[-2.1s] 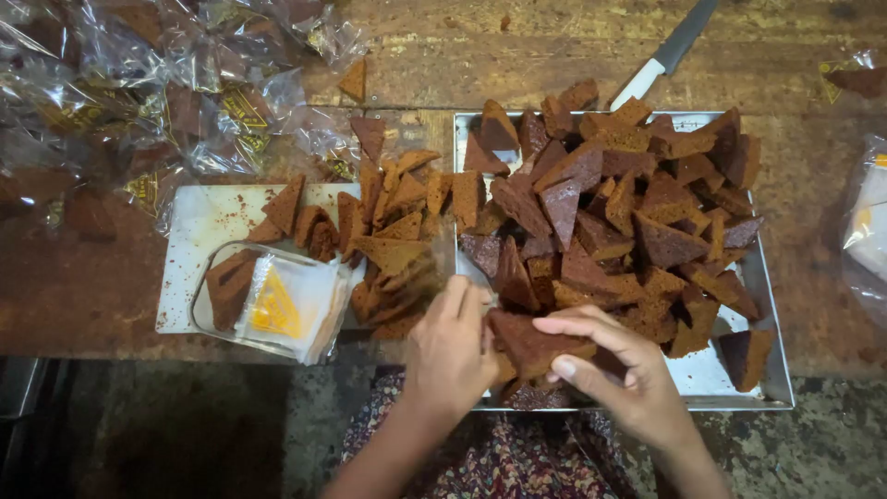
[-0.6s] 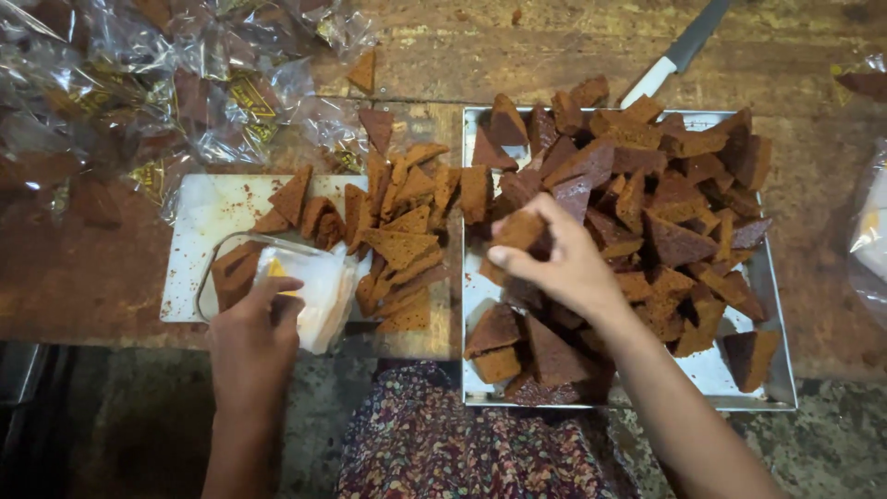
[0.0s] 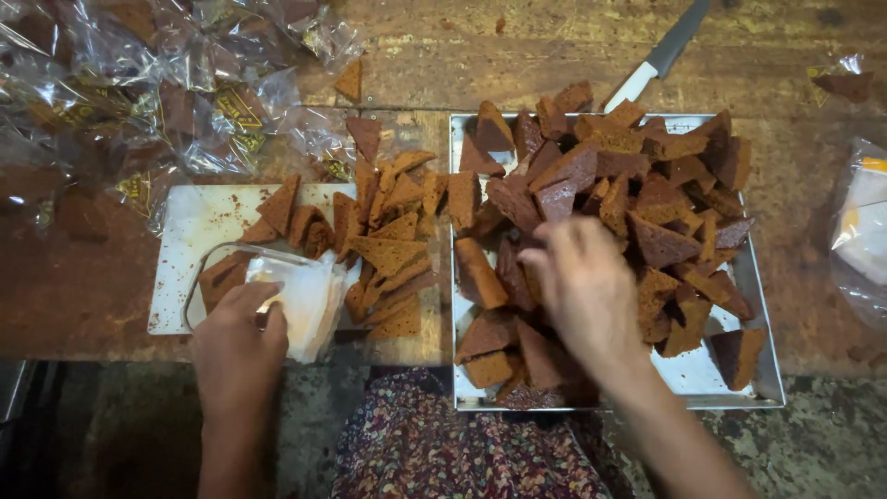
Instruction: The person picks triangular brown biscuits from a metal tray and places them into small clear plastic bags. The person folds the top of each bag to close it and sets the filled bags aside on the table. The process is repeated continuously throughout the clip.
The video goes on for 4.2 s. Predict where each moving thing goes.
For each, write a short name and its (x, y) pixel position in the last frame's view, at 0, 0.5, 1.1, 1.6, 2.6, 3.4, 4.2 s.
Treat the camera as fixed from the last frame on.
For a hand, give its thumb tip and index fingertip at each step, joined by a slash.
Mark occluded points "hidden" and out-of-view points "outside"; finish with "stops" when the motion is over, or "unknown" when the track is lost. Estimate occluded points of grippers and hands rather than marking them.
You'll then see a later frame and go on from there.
triangular brown biscuit: hidden hidden (566, 172) (589, 260) (516, 284) (683, 318) hidden
small clear plastic bag: (297, 298) (352, 227) (365, 221) (410, 222) (462, 245) (689, 322) hidden
triangular brown biscuit: (661, 243) (661, 243) (661, 243) (661, 243) (661, 243) (661, 243) (593, 269)
left hand: (272, 310)/(279, 286) (393, 310)/(398, 238) (397, 295)/(385, 213) (461, 288)/(466, 215) (496, 318)/(504, 239) (312, 295)/(291, 250) (296, 303)/(285, 287)
right hand: (531, 245)/(546, 235) (570, 286)/(556, 251) (591, 189)/(569, 156) (625, 258)/(617, 230) (518, 299)/(533, 283) (716, 328)/(700, 325) (612, 293)/(623, 263)

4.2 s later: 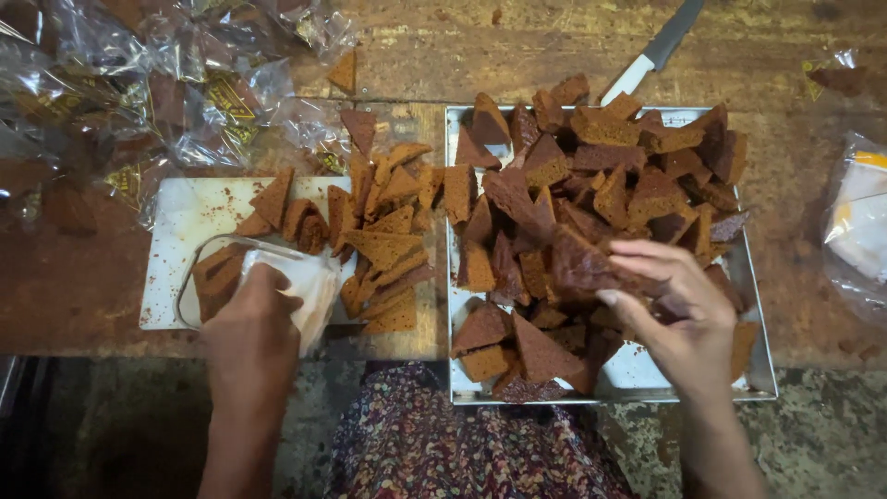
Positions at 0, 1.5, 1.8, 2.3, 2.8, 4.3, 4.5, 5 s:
triangular brown biscuit: (589, 268) (521, 335) (538, 300) (524, 323) (510, 315) hidden hidden hidden
small clear plastic bag: (291, 288) (414, 270) (433, 272) (454, 285) (490, 290) hidden hidden hidden
triangular brown biscuit: hidden hidden hidden hidden hidden (408, 234) (402, 226) (387, 243)
small clear plastic bag: hidden (277, 302) (277, 302) (277, 302) (277, 302) (281, 285) (289, 289) (290, 282)
left hand: (291, 303)/(279, 286) (461, 338)/(477, 264) (462, 317)/(471, 272) (484, 341)/(499, 283) (529, 398)/(556, 352) (291, 301)/(298, 277) (293, 302)/(289, 292) (284, 299)/(295, 288)
right hand: (608, 291)/(619, 261) (542, 351)/(545, 327) (548, 326)/(564, 309) (524, 345)/(539, 324) (524, 368)/(510, 366) (413, 252)/(394, 200) (406, 241)/(408, 204) (385, 267)/(398, 230)

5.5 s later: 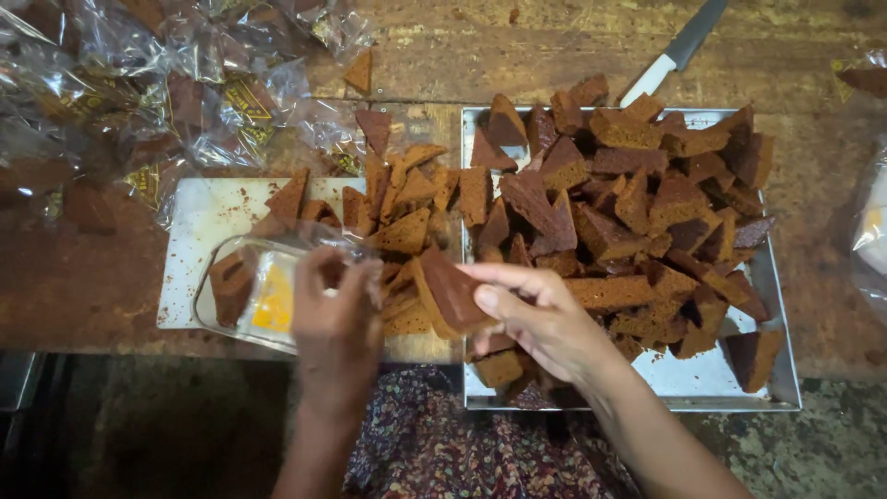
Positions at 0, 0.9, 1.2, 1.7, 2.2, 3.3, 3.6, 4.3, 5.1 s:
triangular brown biscuit: (450, 292) (487, 301) (522, 306) (478, 286) hidden hidden hidden hidden hidden
small clear plastic bag: (333, 256) (413, 254) (472, 268) (470, 266) hidden hidden hidden hidden hidden
small clear plastic bag: hidden (295, 299) (295, 299) (295, 299) (299, 288) (301, 286) (300, 284) (304, 283) (413, 224)
left hand: (357, 289)/(368, 253) (453, 303)/(474, 260) (497, 327)/(512, 287) (499, 353)/(533, 300) (298, 317)/(294, 269) (320, 301)/(312, 289) (324, 299)/(311, 291) (301, 305)/(302, 281) (442, 296)/(446, 228)
right hand: (476, 300)/(451, 267) (502, 303)/(489, 284) (504, 305)/(519, 298) (493, 311)/(473, 297) (524, 214)/(498, 210) (407, 226)/(391, 242) (409, 244)/(400, 236) (429, 250)/(399, 230) (519, 273)/(524, 229)

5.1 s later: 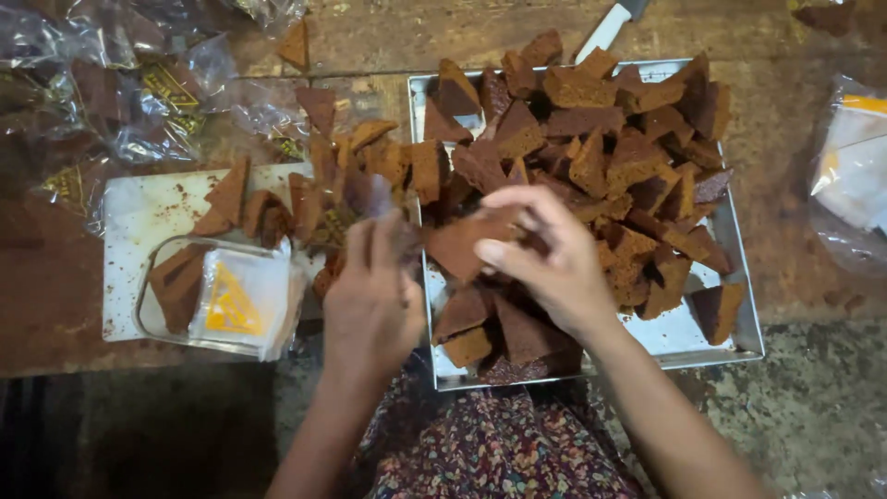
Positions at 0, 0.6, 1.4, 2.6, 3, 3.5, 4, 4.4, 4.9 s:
triangular brown biscuit: (468, 245) (517, 282) hidden hidden hidden hidden hidden hidden hidden
small clear plastic bag: (358, 211) (487, 220) hidden hidden hidden hidden hidden hidden hidden
triangular brown biscuit: (527, 334) (527, 334) (527, 334) (527, 334) (527, 334) (500, 325) (523, 327) (511, 284) (613, 448)
small clear plastic bag: (245, 297) (245, 297) (245, 297) (245, 297) (252, 288) (257, 288) (423, 261) (482, 247) (606, 443)
left hand: (402, 284)/(397, 212) (512, 313)/(535, 238) (429, 372)/(406, 377) (382, 360)/(369, 378) (267, 309)/(255, 280) (251, 332)/(259, 283) (464, 354)/(467, 271) (503, 338)/(525, 286) (429, 338)/(427, 291)
right hand: (475, 255)/(478, 207) (518, 298)/(528, 279) unknown

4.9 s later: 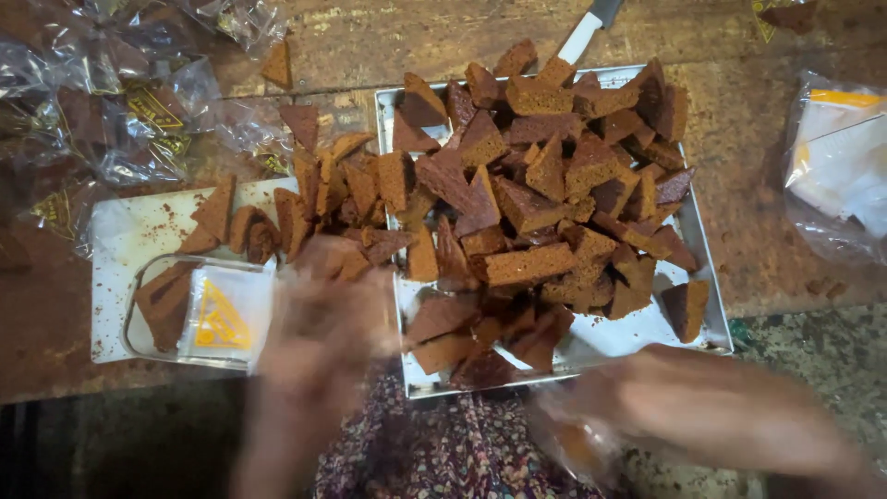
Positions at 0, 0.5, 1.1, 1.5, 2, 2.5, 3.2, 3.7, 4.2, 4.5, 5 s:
triangular brown biscuit: (624, 233) (622, 225) (554, 224) (396, 250) (419, 253) (447, 258) hidden hidden hidden hidden hidden
triangular brown biscuit: hidden hidden hidden hidden hidden (519, 203) (477, 257) (450, 291) (465, 301) (477, 292) (461, 259)
small clear plastic bag: (229, 315) (245, 299) (240, 302) (239, 305) (239, 302) (241, 299) (239, 292) (345, 245) (374, 253) (390, 257) (446, 221)
left hand: (401, 343)/(395, 298) (253, 311)/(238, 304) (243, 307)/(220, 316) (236, 319)/(243, 299) (247, 309)/(252, 288) (248, 304)/(253, 284) (256, 295)/(259, 274) (390, 309)/(384, 248) (435, 318)/(432, 254) (453, 321)/(455, 253) (468, 308)/(491, 261)
right hand: (594, 416)/(561, 438) (650, 252)/(639, 222) (551, 229)/(549, 185) (386, 247)/(381, 229) (453, 242)/(426, 241) (522, 221)/(522, 184) (465, 277)/(468, 278) (462, 310)/(445, 271) (474, 325)/(447, 272) (485, 307)/(476, 274) (473, 325)/(464, 290)

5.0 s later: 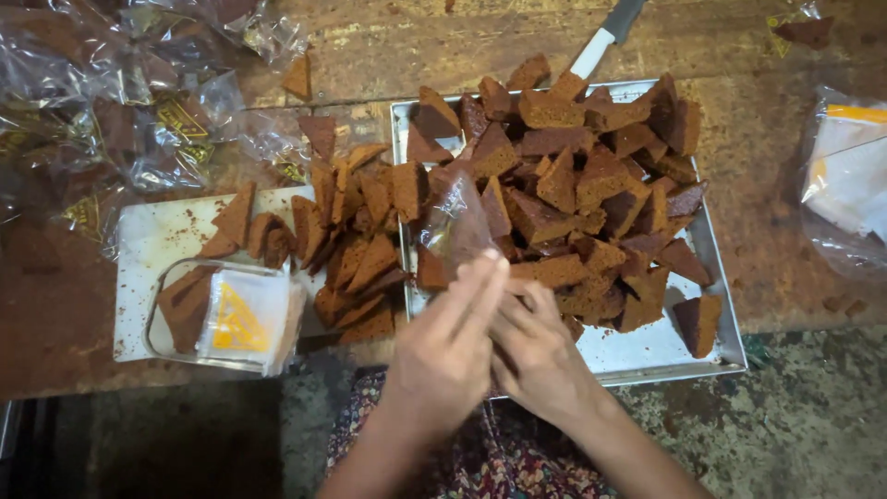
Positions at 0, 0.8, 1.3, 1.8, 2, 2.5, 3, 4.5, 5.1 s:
triangular brown biscuit: (424, 147) (419, 148) (408, 107) (418, 141) (423, 157) (439, 213) (493, 285) (623, 463) hidden
small clear plastic bag: (249, 316) (254, 306) (256, 312) (258, 307) (255, 306) (293, 238) (412, 238) (612, 450) hidden
left hand: (479, 318)/(504, 273) (258, 333)/(257, 296) (263, 360)/(255, 301) (247, 342)/(256, 299) (251, 348)/(255, 300) (363, 305)/(345, 243) (470, 315)/(466, 252) unknown
right hand: (484, 335)/(476, 300) (436, 136)/(414, 147) (406, 123)/(412, 113) (375, 143)/(358, 137) (367, 174)/(350, 152) (445, 226)/(419, 204) (499, 315)/(481, 266) (642, 458)/(639, 479) (715, 212)/(710, 206)

